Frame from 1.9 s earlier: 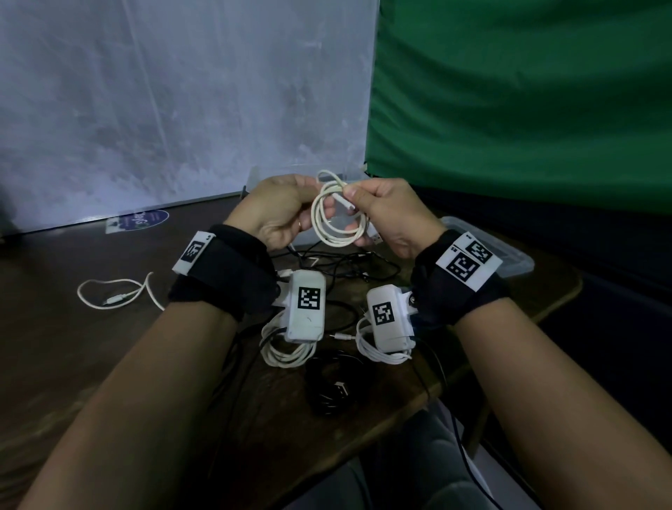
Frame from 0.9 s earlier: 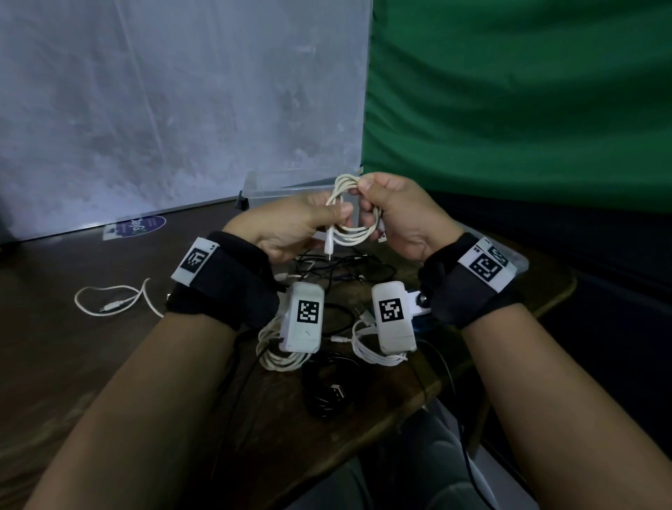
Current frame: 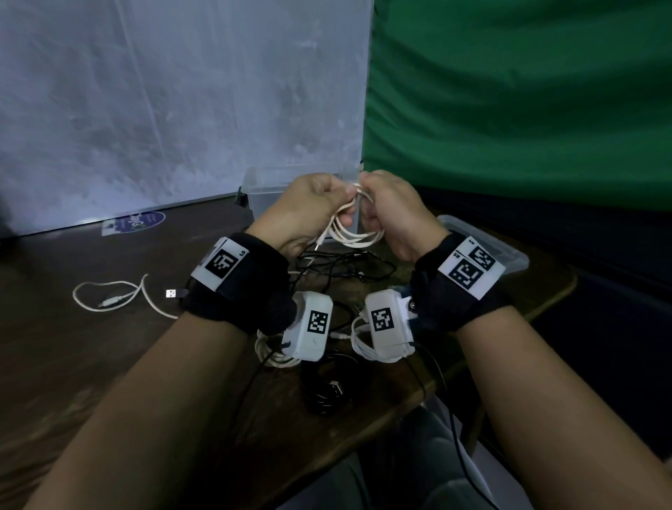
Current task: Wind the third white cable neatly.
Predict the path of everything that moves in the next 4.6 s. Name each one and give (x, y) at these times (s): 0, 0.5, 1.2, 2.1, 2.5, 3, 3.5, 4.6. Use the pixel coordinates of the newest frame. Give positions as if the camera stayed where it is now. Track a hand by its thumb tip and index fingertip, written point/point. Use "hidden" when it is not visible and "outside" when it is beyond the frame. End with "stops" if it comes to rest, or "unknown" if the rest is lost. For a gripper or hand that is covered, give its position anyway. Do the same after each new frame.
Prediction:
left hand: (351, 187)/(356, 200) (351, 191)/(359, 200) (340, 170)/(344, 176) (354, 210)/(358, 207) (359, 207)/(362, 200) (351, 203)/(358, 192) (354, 199)/(365, 199) (350, 178)/(345, 201)
right hand: (363, 177)/(360, 189) (353, 181)/(354, 190) (352, 186)/(360, 199) (356, 175)/(364, 200) (352, 175)/(358, 196) (357, 191)/(361, 193) (359, 189)/(361, 190) (368, 191)/(352, 193)

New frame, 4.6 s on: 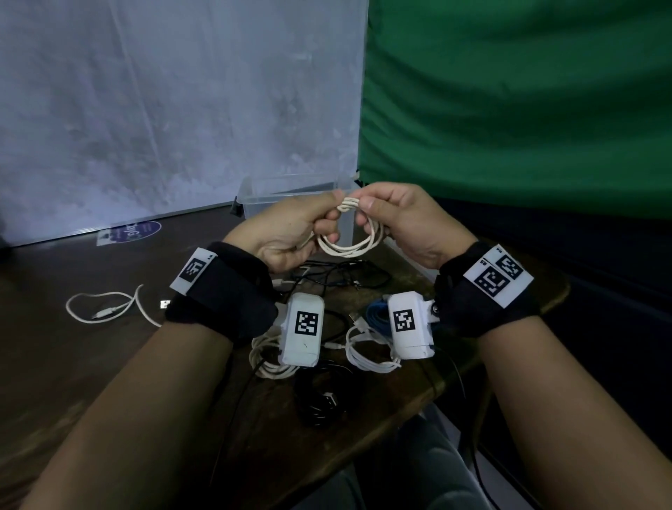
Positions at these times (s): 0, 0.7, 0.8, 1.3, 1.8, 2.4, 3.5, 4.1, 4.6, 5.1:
white USB cable: (350, 228) (338, 243) (334, 243) (328, 227) (332, 227) (335, 235) (357, 224) (356, 226) (352, 229) (350, 234)
left hand: (343, 190)/(338, 212) (346, 217)/(344, 243) (342, 218)/(341, 243) (317, 197)/(326, 213) (330, 189)/(329, 209) (331, 204)/(341, 220) (334, 184)/(341, 195) (345, 195)/(339, 200) (345, 205)/(346, 203) (344, 213)/(343, 212)
right hand: (361, 202)/(346, 204) (371, 203)/(367, 197) (368, 203)/(366, 196) (357, 209)/(353, 208) (352, 226)/(362, 218) (352, 223)/(350, 214) (372, 203)/(370, 202) (374, 203)/(369, 200) (360, 210)/(361, 199) (356, 214)/(357, 208)

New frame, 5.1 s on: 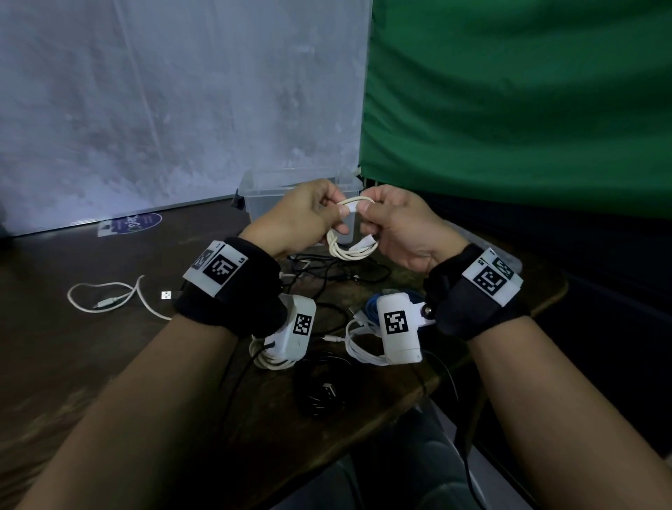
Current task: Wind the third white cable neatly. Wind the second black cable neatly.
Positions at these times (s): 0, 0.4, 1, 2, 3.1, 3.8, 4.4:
white USB cable: (352, 228) (356, 225) (349, 222) (339, 207) (365, 261) (358, 286) (353, 287)
black braided USB cable: (324, 271) (324, 271) (324, 271) (324, 271) (324, 271) (316, 271) (337, 177)
left hand: (346, 207)/(345, 206) (345, 205)/(342, 208) (332, 199)/(335, 196) (323, 179)/(328, 188) (320, 261)/(309, 275) (298, 262)/(291, 268) (333, 150)/(332, 148)
right hand: (358, 207)/(359, 202) (366, 211)/(365, 195) (362, 202)/(364, 192) (348, 212)/(342, 202) (379, 254)/(377, 250) (375, 276)/(371, 273) (335, 218)/(327, 203)

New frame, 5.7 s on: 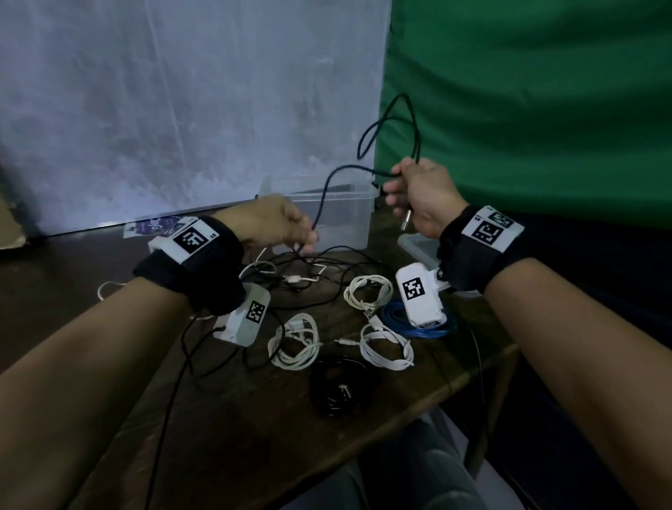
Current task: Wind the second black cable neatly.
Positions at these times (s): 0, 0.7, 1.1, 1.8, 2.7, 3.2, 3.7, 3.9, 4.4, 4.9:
black braided USB cable: (378, 168) (320, 205) (367, 187) (401, 193) (366, 177) (342, 225) (329, 207) (377, 209) (367, 202) (384, 175)
left hand: (316, 240)/(309, 249) (342, 147)/(350, 150) (330, 220)/(337, 227) (314, 251)/(312, 252) (298, 161)/(303, 173) (304, 164)/(311, 157) (330, 176)/(342, 185) (361, 228)/(375, 230) (362, 184)/(358, 196) (355, 212)/(360, 226)
right hand: (407, 161)/(396, 172) (340, 199)/(335, 203) (406, 183)/(398, 192) (412, 173)/(402, 177) (407, 172)/(402, 187) (387, 205)/(375, 198) (377, 178)/(379, 198) (396, 151)/(382, 153) (390, 181)/(377, 192) (415, 136)/(414, 160)

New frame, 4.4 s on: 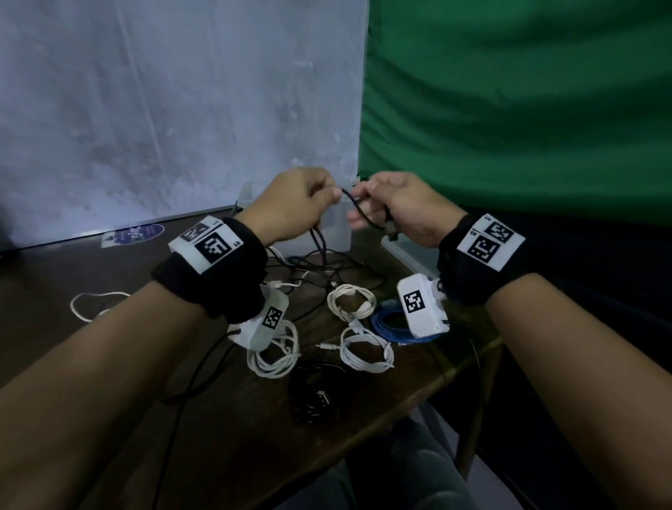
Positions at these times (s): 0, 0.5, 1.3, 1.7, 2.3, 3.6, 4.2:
black braided USB cable: (341, 205) (356, 178) (349, 177) (364, 173) (362, 197) (364, 201) (372, 184)
left hand: (337, 187)/(334, 199) (332, 215)/(338, 229) (337, 170)/(339, 175) (332, 224)/(340, 231) (349, 224)/(354, 234) (332, 206)/(329, 212) (338, 222)/(336, 239)
right hand: (366, 183)/(353, 195) (387, 139)/(385, 162) (360, 170)/(366, 199) (388, 132)/(390, 160) (372, 169)/(363, 183) (363, 183)/(359, 202) (387, 145)/(385, 169)

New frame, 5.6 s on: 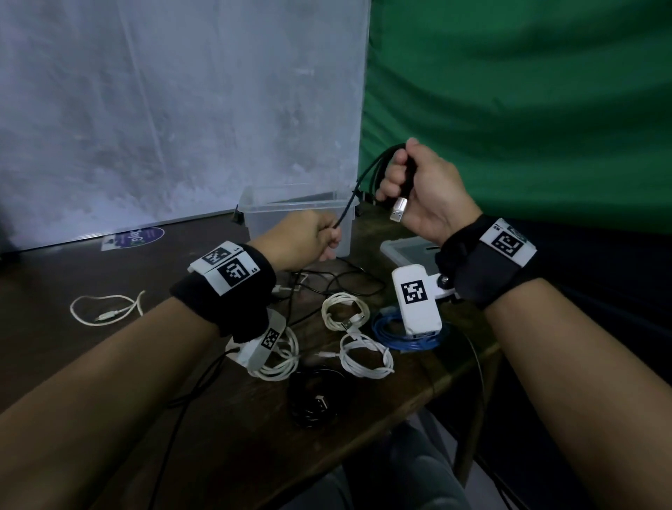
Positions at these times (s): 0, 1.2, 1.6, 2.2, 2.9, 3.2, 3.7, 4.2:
black braided USB cable: (384, 177) (360, 203) (347, 214) (357, 199) (341, 216) (340, 213) (343, 216) (355, 202)
left hand: (335, 226)/(336, 243) (344, 184)/(354, 210) (331, 186)/(333, 216) (307, 215)/(308, 220) (330, 191)/(348, 203) (343, 224)/(344, 222) (346, 241)/(332, 225) (348, 268)/(339, 257)
right hand: (408, 141)/(399, 159) (367, 163)/(364, 185) (350, 193)/(347, 209) (372, 173)/(365, 193) (350, 198)/(340, 206) (354, 186)/(351, 205) (358, 186)/(356, 204) (364, 164)/(366, 185)

